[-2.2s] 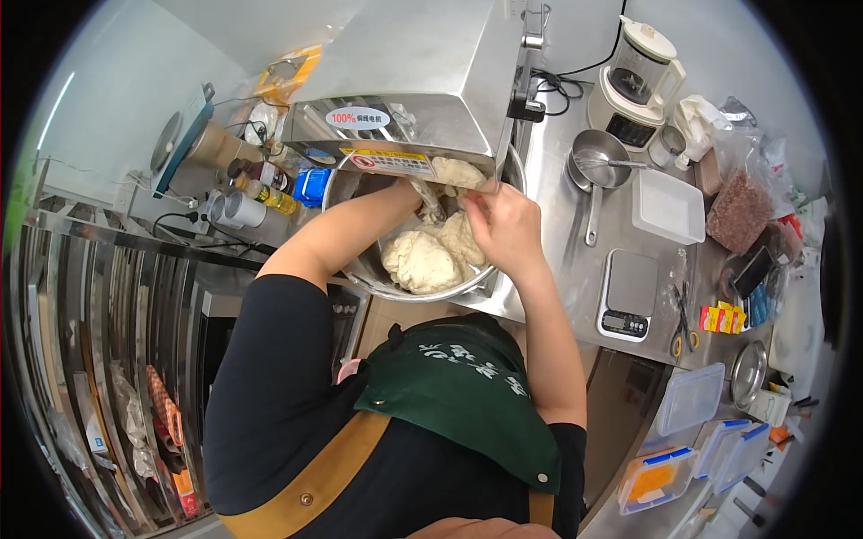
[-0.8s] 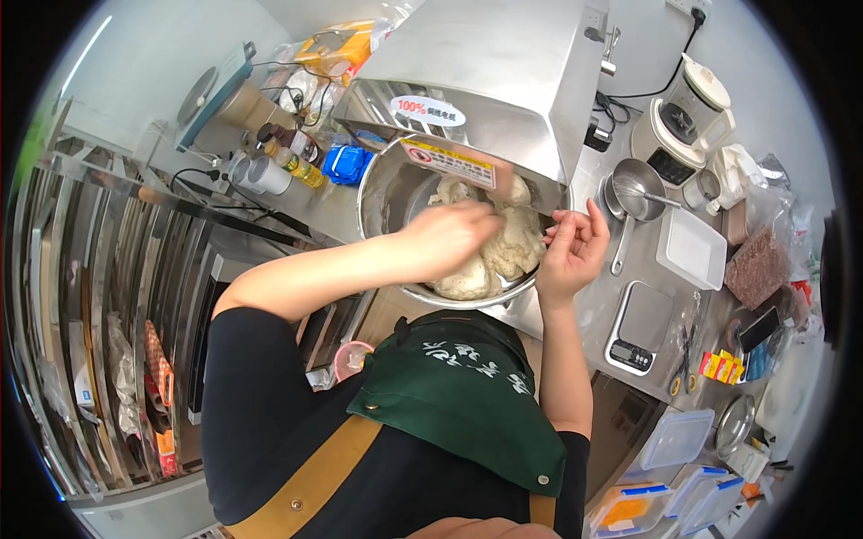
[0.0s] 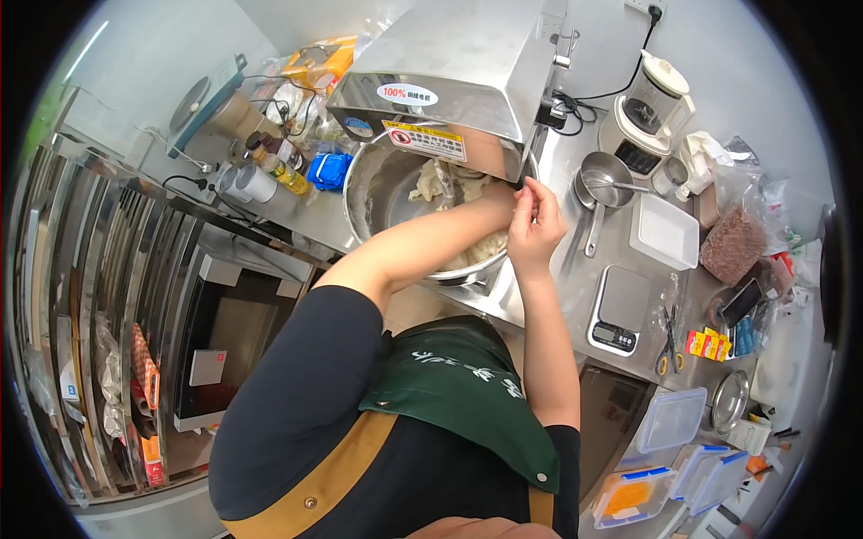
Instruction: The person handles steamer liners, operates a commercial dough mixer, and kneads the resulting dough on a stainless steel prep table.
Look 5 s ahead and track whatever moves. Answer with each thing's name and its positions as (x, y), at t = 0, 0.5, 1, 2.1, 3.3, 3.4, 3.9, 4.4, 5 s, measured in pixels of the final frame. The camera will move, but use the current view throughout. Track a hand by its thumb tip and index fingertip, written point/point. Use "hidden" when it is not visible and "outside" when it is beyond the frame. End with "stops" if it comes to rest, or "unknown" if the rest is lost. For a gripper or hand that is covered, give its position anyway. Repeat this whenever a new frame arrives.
pale dough lump: (475, 251) (436, 232) (457, 253) (469, 239) (421, 244) stops
left hand: (520, 220)/(515, 217) (498, 234)/(497, 204) (520, 223)/(513, 224) (462, 265)/(453, 233) (456, 175)/(455, 165) (451, 175)/(449, 166) (432, 173)/(429, 164) (447, 182)/(443, 173) (440, 179)/(439, 169)
right hand: (527, 193)/(528, 182) (527, 192)/(528, 181) (529, 195)/(530, 184) (525, 196)/(525, 184) (462, 246)/(474, 245) (462, 246)/(474, 244) (457, 247)/(471, 240) (456, 247)/(467, 236) (457, 249)/(464, 231)

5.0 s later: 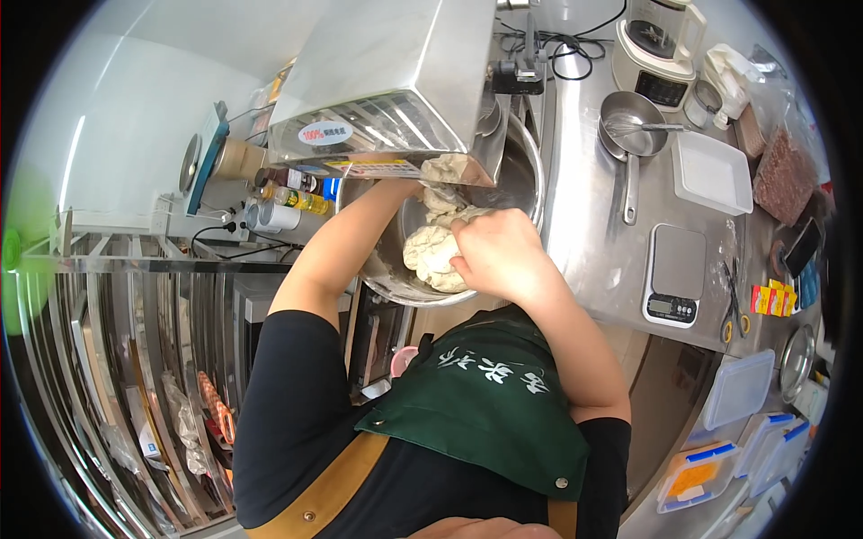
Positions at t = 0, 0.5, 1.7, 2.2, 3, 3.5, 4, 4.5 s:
pale dough lump: (436, 253) (432, 254) (458, 260) (454, 238) (458, 248) (451, 246) (451, 252) (462, 253)
left hand: (448, 169)/(445, 157) (393, 207)/(393, 186) (493, 213)/(500, 187) (517, 181)/(479, 151) (516, 190)/(493, 162) (509, 180)/(483, 160) (516, 205)/(516, 194) (498, 207)/(485, 194)
right hand: (464, 262)/(469, 239) (463, 259)/(471, 236) (487, 268)/(481, 253) (483, 273)/(481, 259) (484, 277)/(482, 263) stops

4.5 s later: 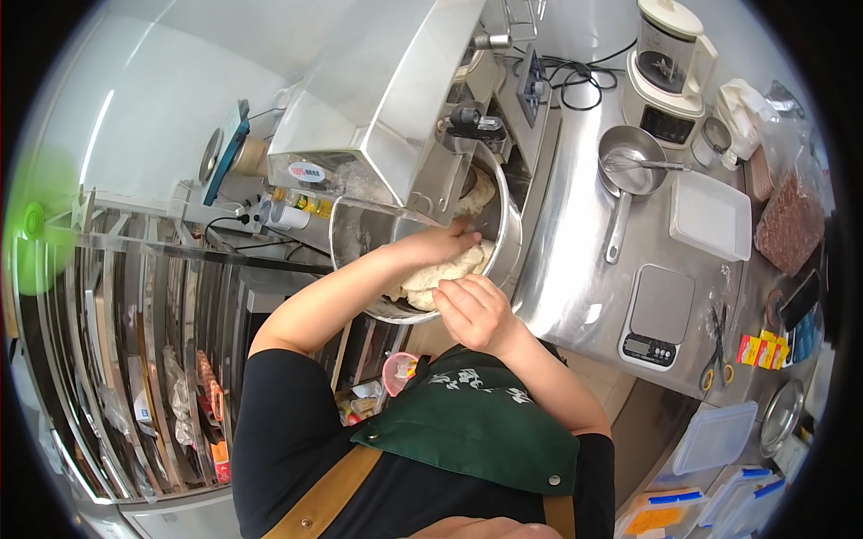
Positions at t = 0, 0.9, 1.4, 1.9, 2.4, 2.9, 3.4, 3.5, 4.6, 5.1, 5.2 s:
pale dough lump: (442, 275) (441, 285) (453, 272) (442, 269) (445, 275) (439, 271) (445, 266) (443, 267) (417, 269) (433, 260) (435, 258)
left hand: (479, 235)/(472, 220) (508, 235)/(511, 225) (495, 205)/(481, 187) (489, 230)/(496, 213) (488, 212)/(493, 202) (486, 204)/(491, 192) (492, 209)/(492, 204) (495, 212)/(493, 207) (377, 261)/(389, 242) (456, 211)/(459, 210) (455, 211)/(459, 211)
right hand: (447, 306)/(442, 294) (449, 309)/(444, 294) (448, 310)/(444, 295) (446, 304)/(444, 294) (447, 308)/(443, 296) (449, 314)/(444, 296) (445, 308)/(443, 295) (446, 306)/(442, 296) (418, 323)/(417, 285) stops

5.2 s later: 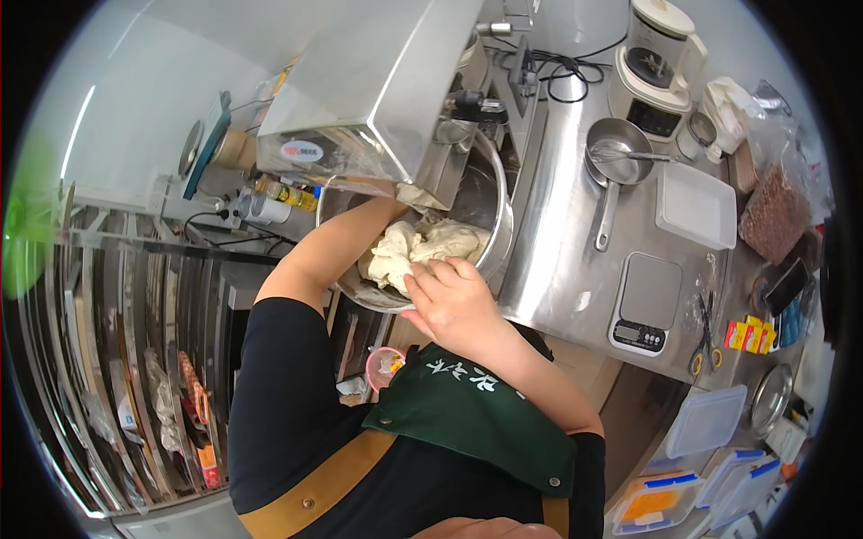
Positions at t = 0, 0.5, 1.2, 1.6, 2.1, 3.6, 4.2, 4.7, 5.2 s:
pale dough lump: (422, 248) (416, 249) (409, 247) (407, 243) (411, 250) (427, 267) (407, 265) (397, 265) (401, 258)
left hand: (443, 201)/(446, 201) (433, 206)/(437, 207) (425, 207)/(429, 209) (428, 208)/(431, 209) (427, 218)/(431, 219) (418, 241)/(415, 224) (442, 228)/(441, 250) (429, 218)/(431, 250) (439, 217)/(438, 246)
right hand: (417, 315)/(415, 279) (413, 315)/(413, 278) (413, 317)/(416, 278) (411, 318)/(417, 278) (413, 317)/(416, 276) (427, 240)/(438, 191) (410, 253)/(448, 245) (397, 291)/(436, 252) (403, 289)/(435, 234)

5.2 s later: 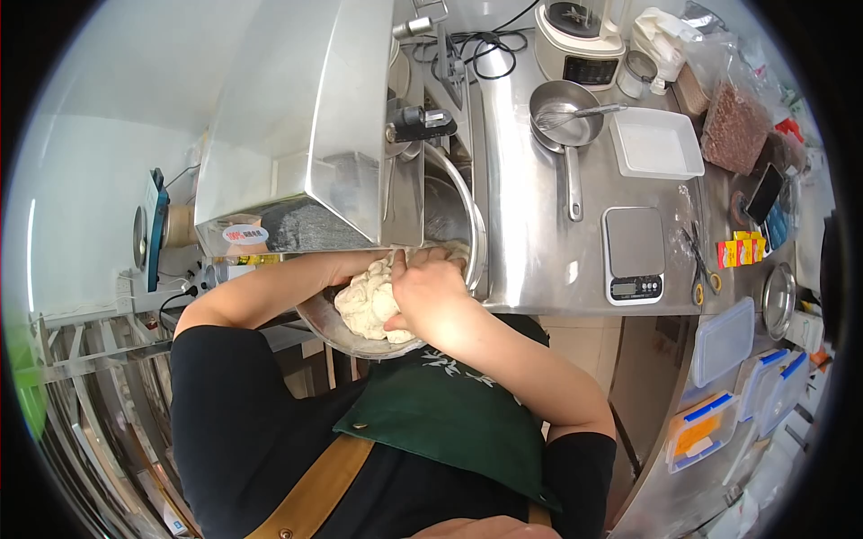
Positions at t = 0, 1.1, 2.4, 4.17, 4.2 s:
pale dough lump: (382, 295) (378, 292) (389, 270) (505, 475) (513, 479)
left hand: (406, 241)/(414, 267) (426, 237)/(447, 258) (365, 236)/(392, 245) (489, 497)/(481, 477) (500, 503)/(493, 484)
right hand: (394, 327)/(408, 261) (392, 324)/(409, 252) (353, 332)/(365, 286) outside outside

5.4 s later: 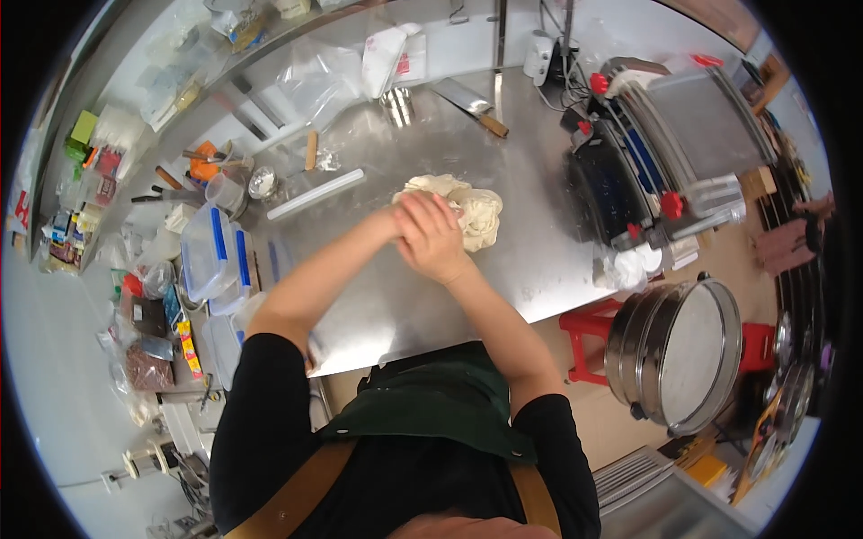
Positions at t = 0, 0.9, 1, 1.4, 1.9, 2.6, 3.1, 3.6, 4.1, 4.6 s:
pale dough lump: (458, 213) (437, 214) stops
clear plastic container lid: (227, 345) (227, 345) (227, 345) (227, 345) (227, 345) (227, 345) (227, 345) (227, 345) (228, 349) (221, 365)
left hand: (444, 244)/(453, 215) (279, 392)/(283, 376) (290, 450)/(287, 442) outside outside outside outside (239, 459)/(243, 452) (231, 385)/(246, 392) (225, 393)/(228, 394)
right hand: (400, 243)/(401, 219) (359, 337)/(348, 325) (344, 388)/(332, 382) (370, 523)/(362, 524) (315, 520)/(309, 520) (305, 522)/(299, 515) (334, 512)/(333, 503) (373, 457)/(374, 443) (273, 364)/(273, 350) (249, 373)/(248, 364)

